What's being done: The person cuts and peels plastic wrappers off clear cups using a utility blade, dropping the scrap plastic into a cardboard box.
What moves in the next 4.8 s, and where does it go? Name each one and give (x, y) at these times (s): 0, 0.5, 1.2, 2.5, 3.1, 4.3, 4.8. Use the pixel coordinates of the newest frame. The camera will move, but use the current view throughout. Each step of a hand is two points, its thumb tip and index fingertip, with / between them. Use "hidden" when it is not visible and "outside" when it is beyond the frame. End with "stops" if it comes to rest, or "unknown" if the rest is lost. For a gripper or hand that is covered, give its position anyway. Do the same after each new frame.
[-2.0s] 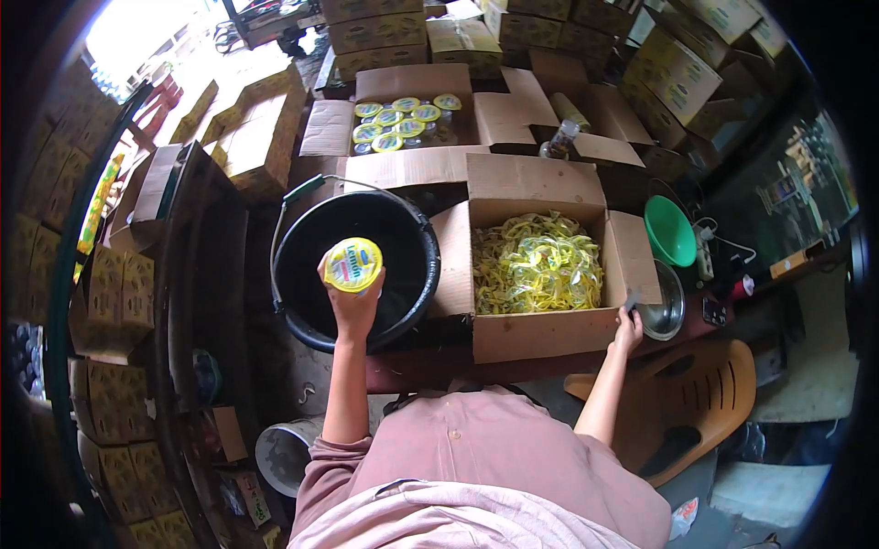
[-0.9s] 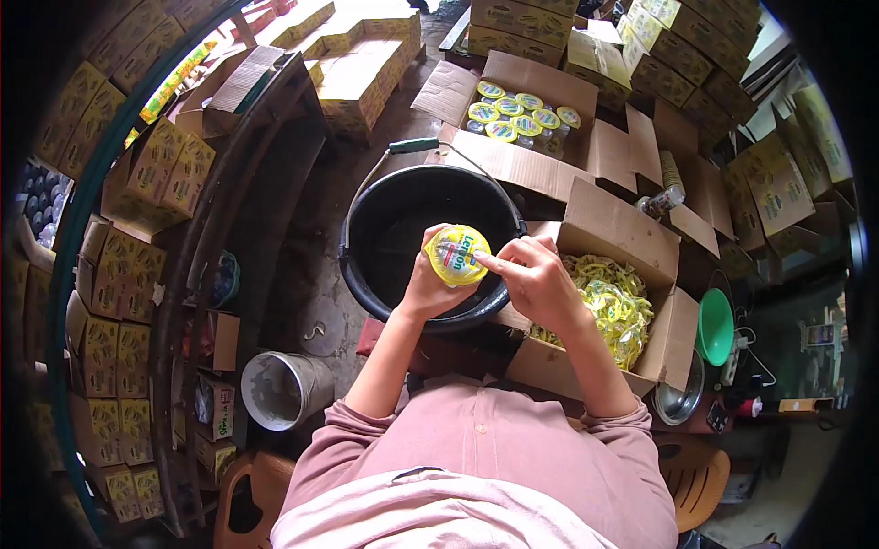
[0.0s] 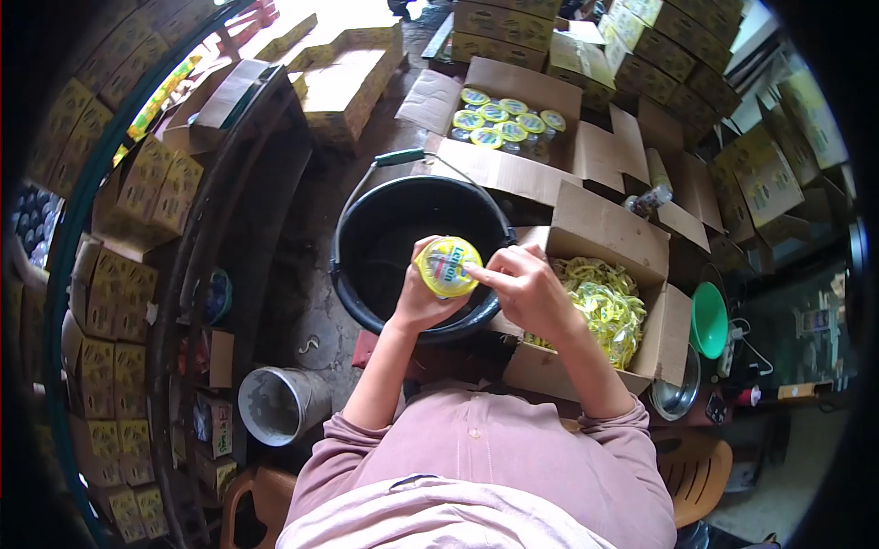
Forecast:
clear plastic cup with yellow rim: (448, 268) (447, 268) (441, 253) (442, 254) (445, 256) (416, 272) (382, 260)
metal utility blade: (457, 264) (462, 267) (504, 231) (448, 253) (454, 264) (505, 304) (510, 305)
yellow printed plastic lid film: (449, 266) (449, 265) (443, 248) (444, 250) (451, 252) (454, 282) (420, 278)
left hand: (471, 288)/(449, 242) (472, 285)/(448, 240) (458, 270)/(428, 232) (464, 267)/(423, 236) (458, 271)/(432, 236) (432, 284)/(447, 264) (392, 283)/(404, 263)
right hand: (501, 288)/(472, 272) (507, 289)/(477, 275) (537, 265)/(523, 243) (474, 284)/(462, 265) (485, 291)/(468, 273) (521, 327)/(518, 305) (525, 329)/(523, 308)

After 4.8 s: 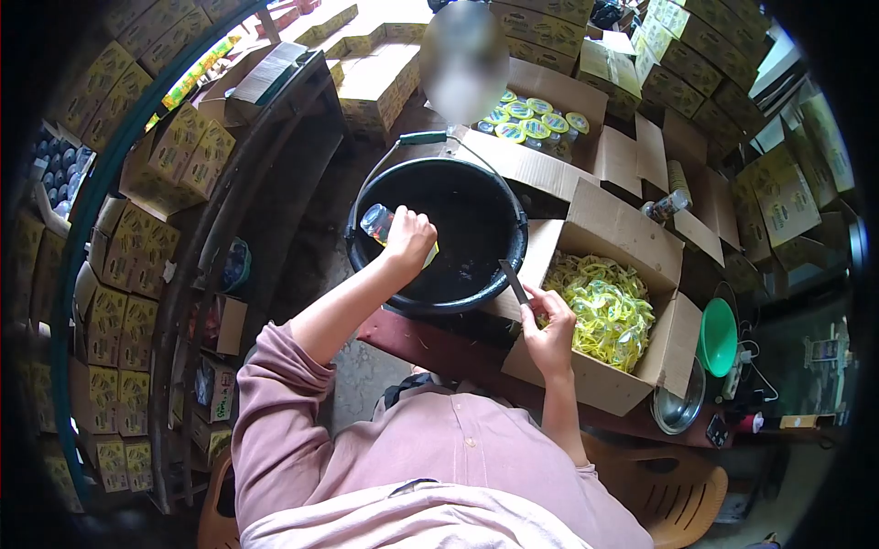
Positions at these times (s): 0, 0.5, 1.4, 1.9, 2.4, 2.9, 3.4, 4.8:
clear plastic cup with yellow rim: (397, 232) (385, 223) (378, 254) (381, 252) (389, 244) (385, 270) (390, 264) (448, 205)
metal utility blade: (514, 283) (504, 278) (513, 276) (520, 264) (514, 265) (521, 270) (520, 271) (524, 200)
yellow printed plastic lid film: (431, 253) (421, 229) (406, 268) (408, 253) (419, 237) (412, 272) (416, 261) (458, 193)
left hand: (404, 255)/(418, 237) (397, 236)/(404, 212) (396, 277)/(388, 251) (404, 268)/(390, 239) (412, 258)/(404, 225) (404, 279)/(396, 251) (402, 282)/(384, 257) (460, 228)/(437, 185)
right hand: (527, 308)/(526, 286) (519, 305)/(517, 282) (527, 305)/(526, 284) (534, 295)/(537, 271) (528, 295)/(531, 272) (533, 300)/(537, 278) (531, 301)/(536, 280) (532, 218)/(533, 211)

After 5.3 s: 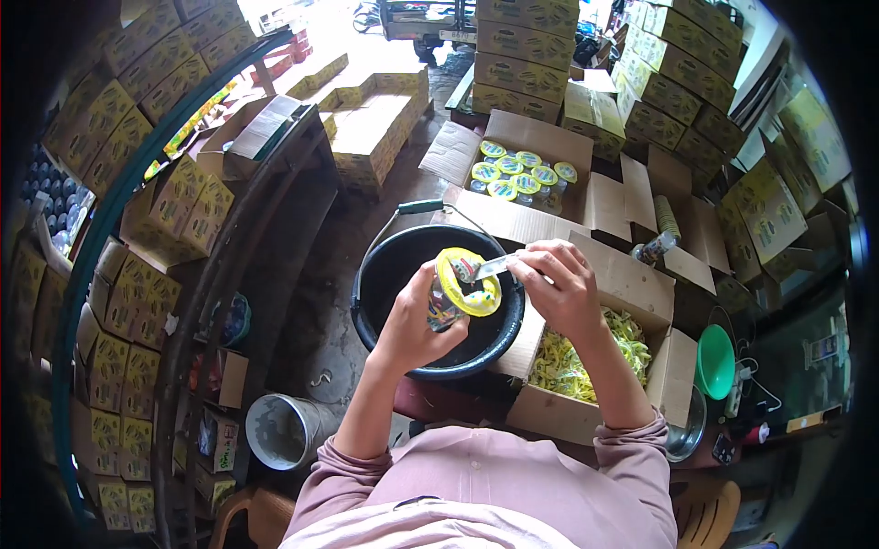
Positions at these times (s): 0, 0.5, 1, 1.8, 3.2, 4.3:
clear plastic cup with yellow rim: (459, 290) (461, 294) (457, 320) (462, 305) (458, 330) (607, 390)
metal utility blade: (494, 266) (490, 276) (481, 284) (482, 286) hidden hidden
yellow printed plastic lid film: (468, 281) (468, 284) (471, 294) (474, 288) (475, 298) (628, 369)
left hand: (467, 317)/(453, 267) (478, 323)/(472, 279) (475, 346)/(485, 311) (465, 325)/(465, 281) (462, 341)/(493, 311) (613, 414)/(629, 380)
right hand: (526, 273)/(517, 266) (513, 294)/(505, 274) (502, 295)/(499, 284) (506, 293)/(504, 284) (503, 302)/(504, 290) (639, 380)/(647, 376)

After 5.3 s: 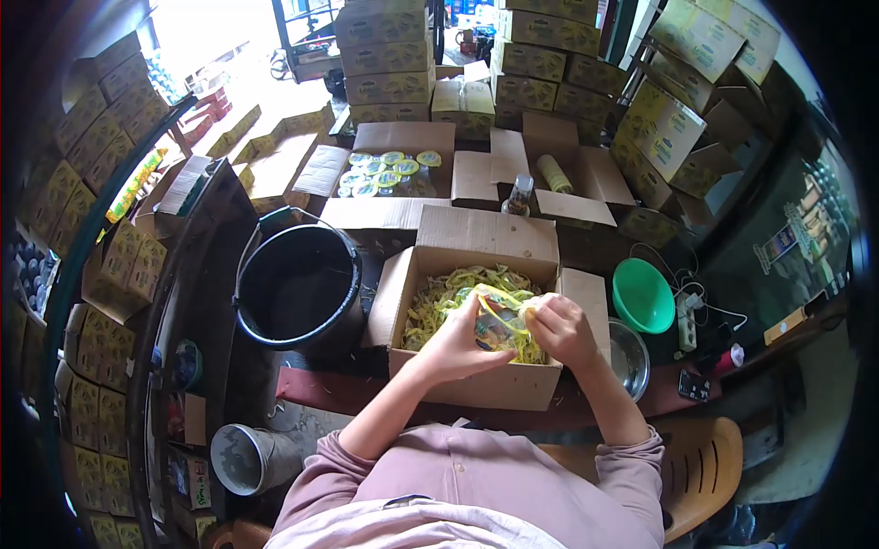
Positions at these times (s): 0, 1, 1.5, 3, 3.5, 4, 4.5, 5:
clear plastic cup with yellow rim: (494, 329) (465, 317) (461, 311) (470, 323) (474, 323) (482, 292) (487, 300) (481, 321)
metal utility blade: hidden hidden hidden (488, 305) (493, 296) (504, 274) (508, 286) (497, 296)
yellow printed plastic lid film: (508, 307) (488, 293) (483, 293) (487, 293) (490, 293) (488, 274) (496, 277) (496, 284)
left hand: (508, 347)/(499, 304) (485, 331)/(486, 294) (482, 325)/(480, 291) (478, 325)/(500, 321) (480, 323)/(500, 310) (503, 306)/(487, 270) (505, 317)/(496, 279) (505, 328)/(500, 296)
right hand: (532, 326)/(533, 316) (517, 310)/(513, 300) (519, 300)/(513, 292) (507, 303)/(498, 279) (512, 295)/(501, 271) (525, 279)/(513, 244) (525, 285)/(513, 252) (522, 292)/(506, 262)

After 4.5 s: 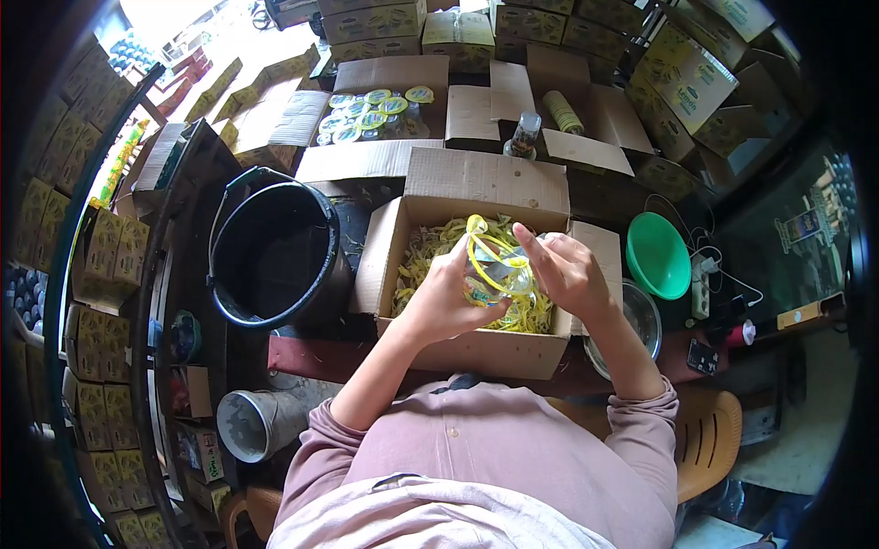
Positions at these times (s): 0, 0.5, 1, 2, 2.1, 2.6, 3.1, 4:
clear plastic cup with yellow rim: (483, 279) (476, 301) (479, 313) (484, 296) (484, 297) (465, 259) (471, 256) (479, 264)
metal utility blade: (510, 264) (497, 274) (498, 280) (546, 239) (544, 233) (542, 252) (533, 249) (523, 247)
left hand: (506, 302)/(495, 251) (506, 312)/(501, 269) (499, 322)/(512, 287) (484, 341)/(504, 281) (483, 341)/(501, 277) (490, 294)/(462, 226) (495, 286)/(468, 230) (494, 297)/(463, 237)
right hand: (532, 260)/(517, 222) (527, 265)/(508, 233) (516, 274)/(507, 237) (552, 252)/(556, 244) (551, 253)/(557, 242) (529, 275)/(537, 266) (521, 275)/(530, 266) (524, 271)/(527, 259)

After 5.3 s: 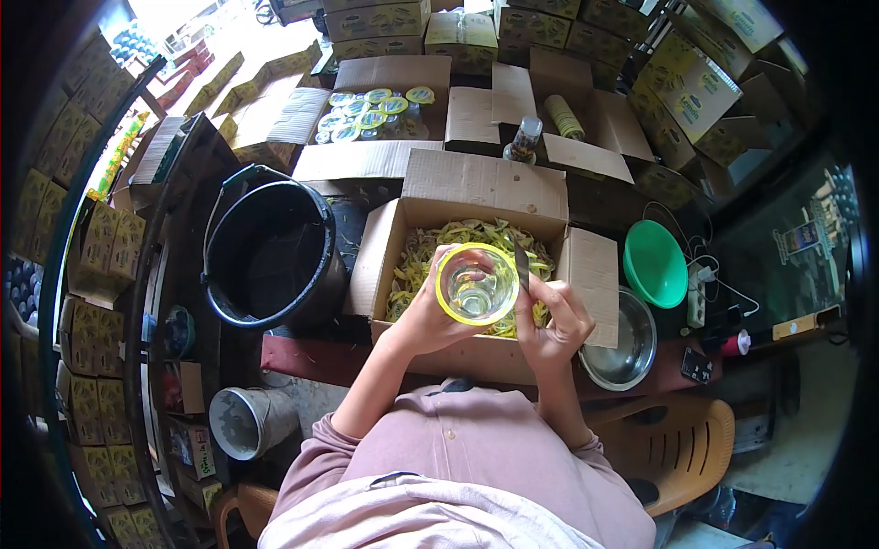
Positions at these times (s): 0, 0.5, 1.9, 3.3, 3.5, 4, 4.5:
clear plastic cup with yellow rim: (477, 284) (480, 291) (478, 279) (481, 289) (482, 293) (486, 301) (489, 299)
left hand: (497, 322)/(480, 252) (493, 330)/(487, 262) (503, 317)/(480, 245) (493, 333)/(487, 257) (490, 336)/(489, 261) (487, 342)/(493, 268) (491, 341)/(501, 268)

